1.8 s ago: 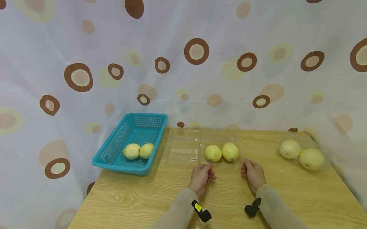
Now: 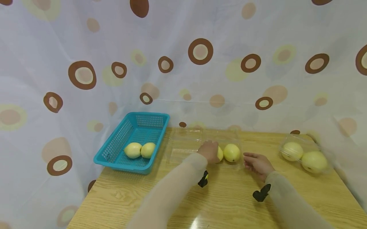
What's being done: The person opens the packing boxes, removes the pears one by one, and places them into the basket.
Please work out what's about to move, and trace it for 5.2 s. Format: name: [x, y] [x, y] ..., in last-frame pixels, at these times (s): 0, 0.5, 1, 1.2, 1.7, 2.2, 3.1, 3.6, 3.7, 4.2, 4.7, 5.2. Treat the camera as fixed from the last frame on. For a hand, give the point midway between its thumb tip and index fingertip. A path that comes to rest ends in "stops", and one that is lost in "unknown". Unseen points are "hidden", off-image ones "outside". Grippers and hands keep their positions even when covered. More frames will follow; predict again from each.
yellow pear: [218, 154] [219, 153] [219, 153] [219, 152] [218, 149] [212, 146] [169, 132] [149, 138] [146, 139] [140, 146] [137, 147] [136, 145]
left hand: [221, 151] [221, 151] [220, 152] [221, 151] [222, 147] [216, 144] [175, 131] [156, 135] [152, 136] [147, 144] [144, 145] [142, 149]

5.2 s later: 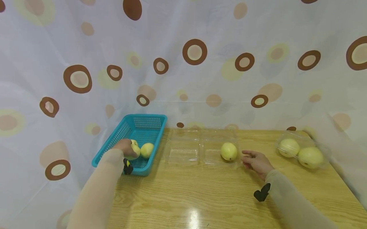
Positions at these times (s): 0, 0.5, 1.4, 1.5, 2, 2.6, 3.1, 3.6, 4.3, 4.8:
left hand: [140, 151] [140, 150] [139, 143] [139, 143] [149, 132] [192, 132] [217, 137] [229, 143] [231, 147] [231, 148]

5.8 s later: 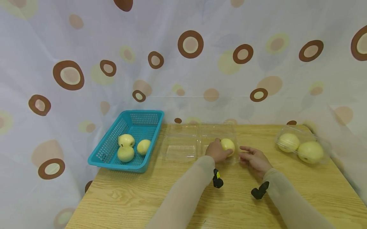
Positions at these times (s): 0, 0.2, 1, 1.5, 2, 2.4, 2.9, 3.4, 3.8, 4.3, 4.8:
yellow pear: [227, 147] [227, 147] [228, 144] [228, 141] [221, 136] [214, 134] [204, 135] [178, 129] [159, 128] [140, 127] [120, 131]
left hand: [229, 144] [229, 144] [230, 141] [230, 138] [224, 134] [218, 133] [208, 133] [182, 127] [163, 125] [145, 125] [126, 128]

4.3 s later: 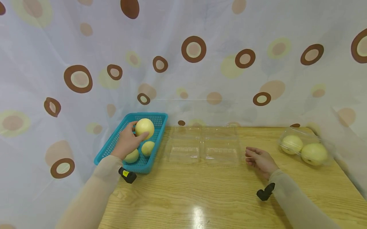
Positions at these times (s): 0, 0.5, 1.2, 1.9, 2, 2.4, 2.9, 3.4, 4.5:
yellow pear: [144, 128] [126, 133] [117, 143] [121, 149] [121, 149] [122, 150] [123, 152] hidden [121, 154]
left hand: [149, 126] [131, 129] [123, 141] [128, 147] [128, 148] [128, 149] [130, 144] [147, 134] [228, 144]
right hand: [249, 147] [246, 148] [247, 150] [247, 151] [247, 151] [247, 151] [246, 151] [249, 150] [305, 151]

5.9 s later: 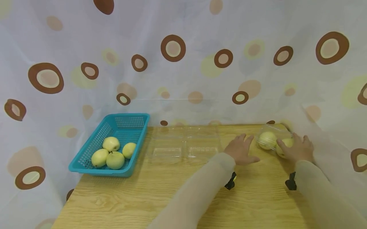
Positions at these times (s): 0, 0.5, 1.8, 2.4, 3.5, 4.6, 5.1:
clear plastic clamshell box with two pears: [277, 142] [274, 142] [253, 150] [252, 153] [249, 160] stops
left hand: [258, 146] [257, 148] [252, 154] [250, 158] [246, 163] [252, 174] [250, 170]
right hand: [287, 135] [283, 138] [260, 145] [261, 149] [257, 156] [256, 158] [260, 156]

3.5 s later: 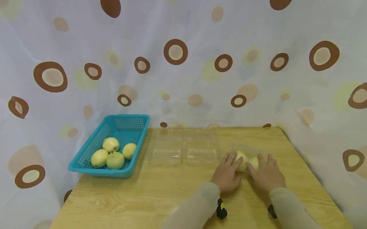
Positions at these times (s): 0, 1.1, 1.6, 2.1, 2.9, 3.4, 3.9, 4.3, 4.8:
left hand: [244, 164] [250, 174] [248, 171] [253, 175] [259, 175] stops
right hand: [255, 157] [254, 158] [257, 157] [265, 172] [266, 176] [269, 177] stops

